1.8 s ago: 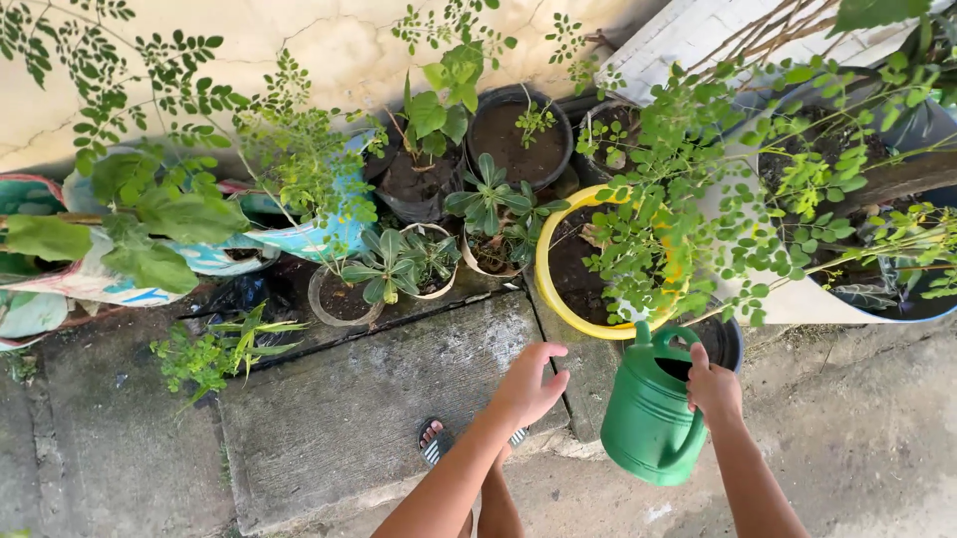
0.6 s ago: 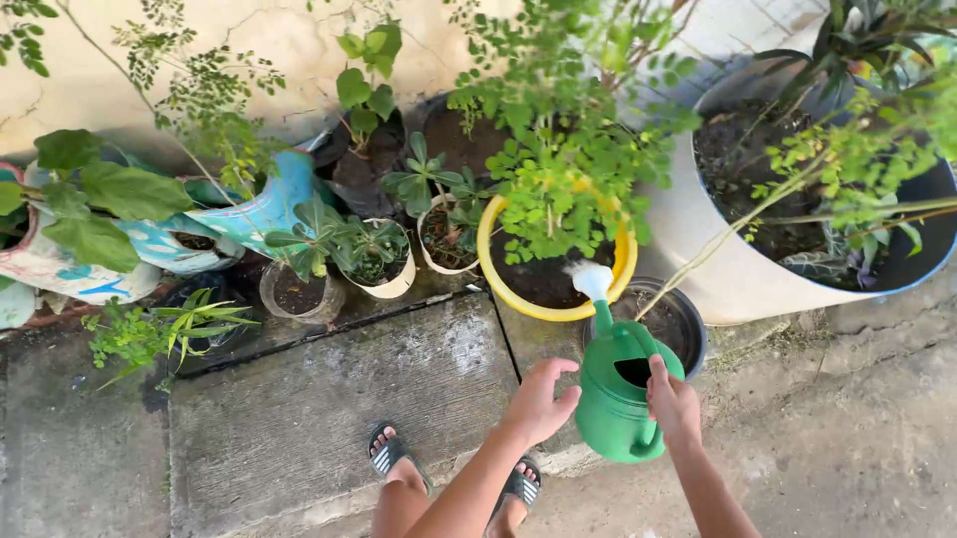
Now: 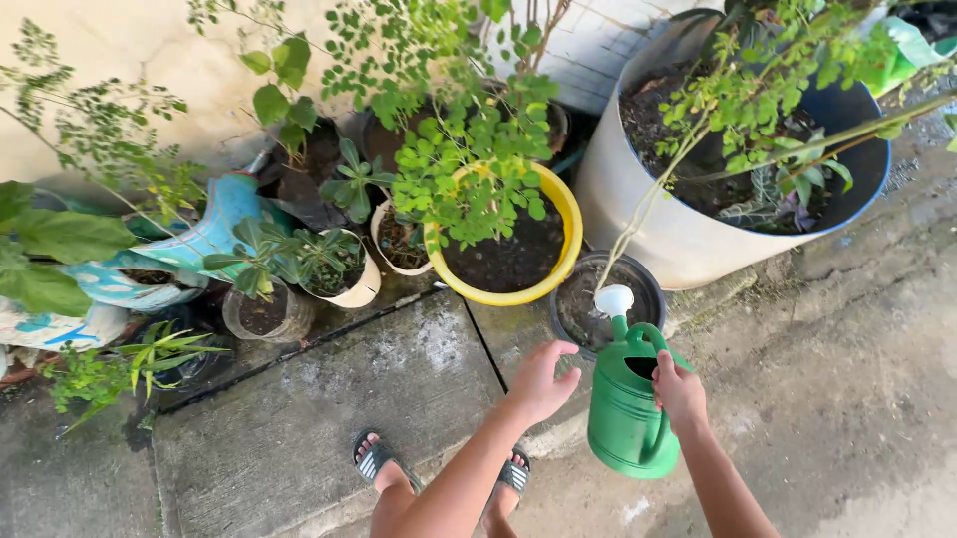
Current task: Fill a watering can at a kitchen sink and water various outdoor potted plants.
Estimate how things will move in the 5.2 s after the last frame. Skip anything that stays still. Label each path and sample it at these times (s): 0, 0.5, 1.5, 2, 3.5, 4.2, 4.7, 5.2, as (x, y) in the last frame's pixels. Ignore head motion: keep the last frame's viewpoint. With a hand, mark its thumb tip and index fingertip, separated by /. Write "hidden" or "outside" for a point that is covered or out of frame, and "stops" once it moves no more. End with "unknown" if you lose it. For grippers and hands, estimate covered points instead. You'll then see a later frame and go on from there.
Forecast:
green watering can: (636, 403) (659, 428) (660, 441) (653, 422) (584, 115) (679, 77) (703, 23) (694, 25)
left hand: (577, 370)/(572, 348) (604, 385)/(597, 364) (614, 384)/(608, 363) (600, 374)/(596, 352) (390, 31)/outside (486, 73)/(456, 9) (428, 43)/(406, 32) (449, 94)/(436, 25)
right hand: (664, 352)/(655, 379) (670, 359)/(669, 389) (675, 372)/(675, 403) (691, 397)/(677, 422) (607, 3)/(608, 51) outside outside outside

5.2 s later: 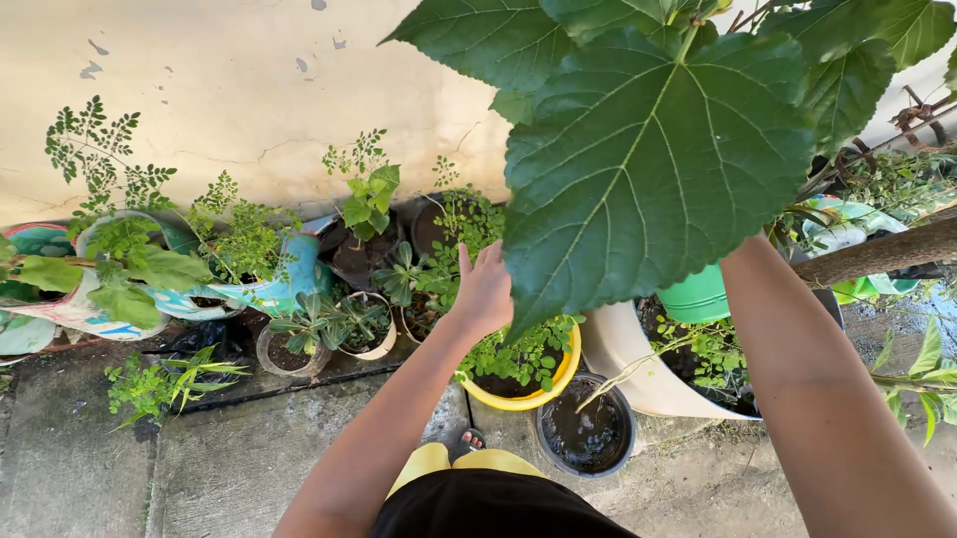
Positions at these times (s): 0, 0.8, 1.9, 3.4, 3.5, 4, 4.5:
green watering can: (694, 294) (694, 285) (615, 347) (438, 423) (421, 405) (392, 326) (396, 215)
left hand: (509, 298)/(512, 250) (506, 306)/(504, 266) (461, 304)/(461, 268) (359, 375)/(356, 352) (349, 372)/(346, 349) (320, 349)/(318, 328) (328, 255)/(317, 216)
right hand: (692, 273)/(699, 269) (673, 172)/(678, 155) (677, 306)/(658, 334) (451, 399)/(452, 411) (438, 377)/(435, 391) (440, 266)/(425, 280) (483, 211)/(479, 212)

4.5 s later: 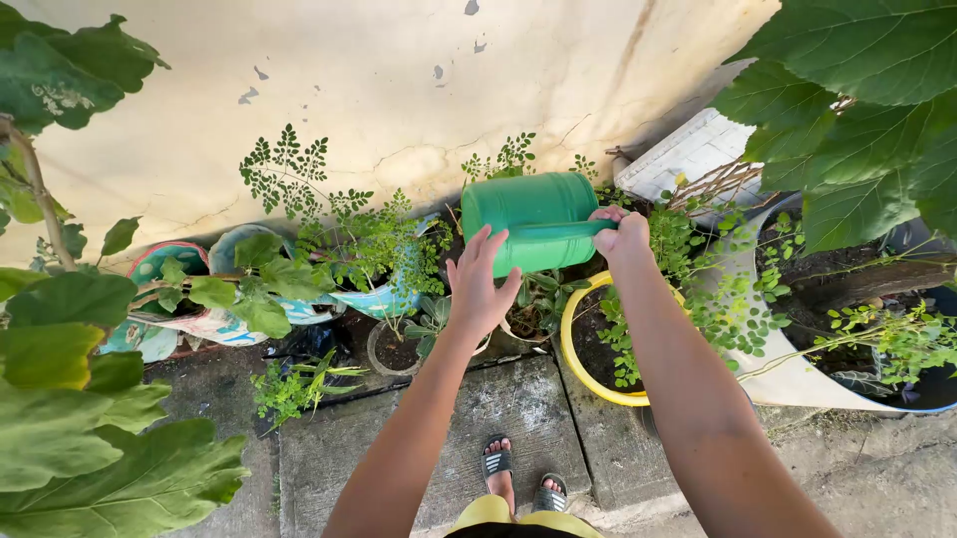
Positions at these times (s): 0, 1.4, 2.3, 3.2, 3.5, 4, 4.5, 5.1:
green watering can: (529, 221) (608, 455) (776, 473) (705, 477) (623, 515) outside outside outside
left hand: (517, 274)/(502, 235) (597, 511)/(575, 474) outside/(640, 521) outside/(611, 531) outside outside outside outside
right hand: (622, 212)/(624, 214) (643, 429)/(634, 447) (682, 458)/(686, 444) (694, 448)/(684, 439) (654, 491)/(636, 499) outside outside outside

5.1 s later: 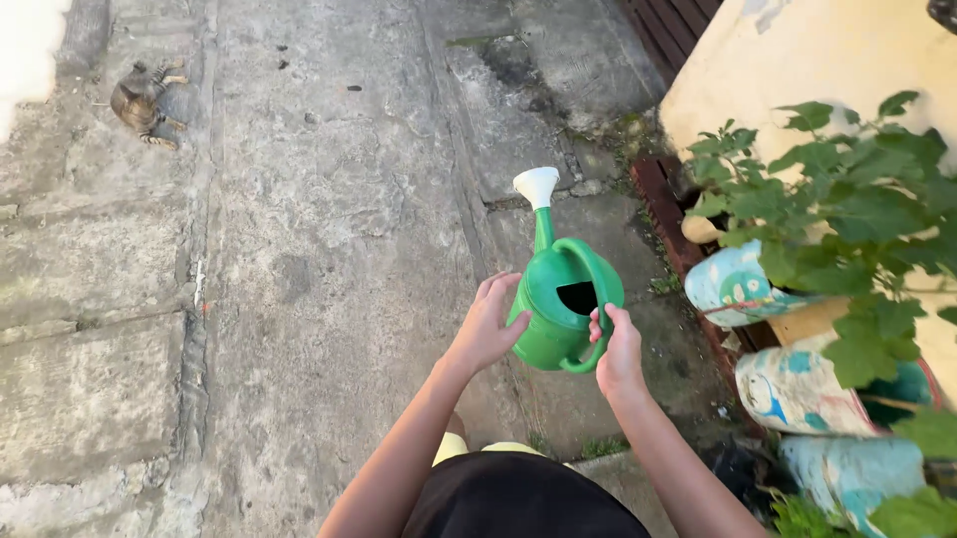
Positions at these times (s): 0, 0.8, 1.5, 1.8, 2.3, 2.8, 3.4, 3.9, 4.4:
green watering can: (565, 306) (580, 25) outside outside outside outside outside outside outside
brown slatted metal gate door: (680, 30) (680, 30) (680, 30) (680, 30) (680, 30) outside outside outside outside
left hand: (528, 312)/(516, 272) (552, 34)/(553, 11) outside outside outside outside outside outside outside
right hand: (610, 304)/(599, 310) (605, 39)/(596, 44) outside outside outside outside outside outside outside

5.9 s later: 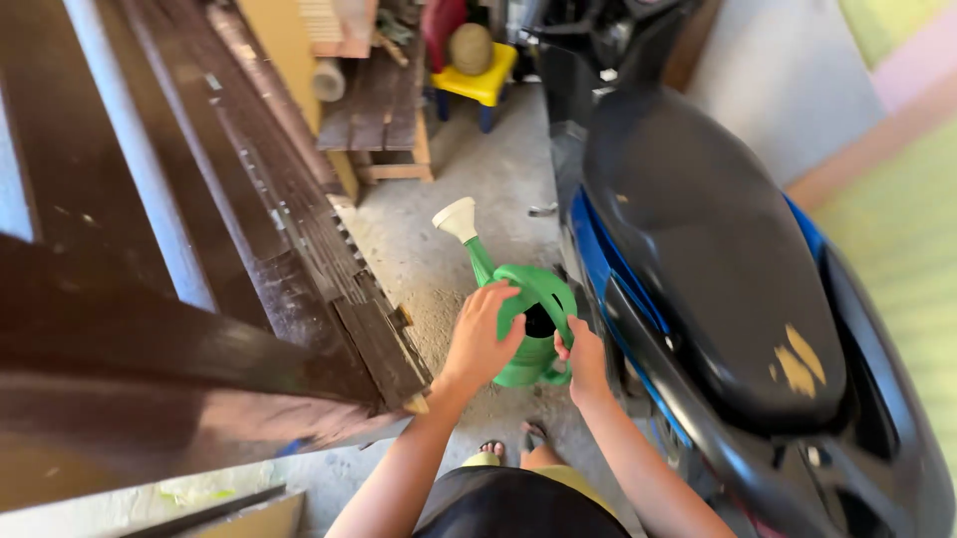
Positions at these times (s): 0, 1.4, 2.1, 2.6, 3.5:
green watering can: (529, 329) (410, 130) (372, 84) (392, 114) (360, 35)
left hand: (519, 319)/(512, 290) (403, 116)/(408, 99) (360, 94)/(345, 75) (357, 121)/(342, 110) (380, 166)/(345, 158)
right hand: (571, 318)/(563, 342) (451, 116)/(451, 135) (393, 96)/(386, 90) (408, 100)/(401, 94) (391, 145)/(371, 147)

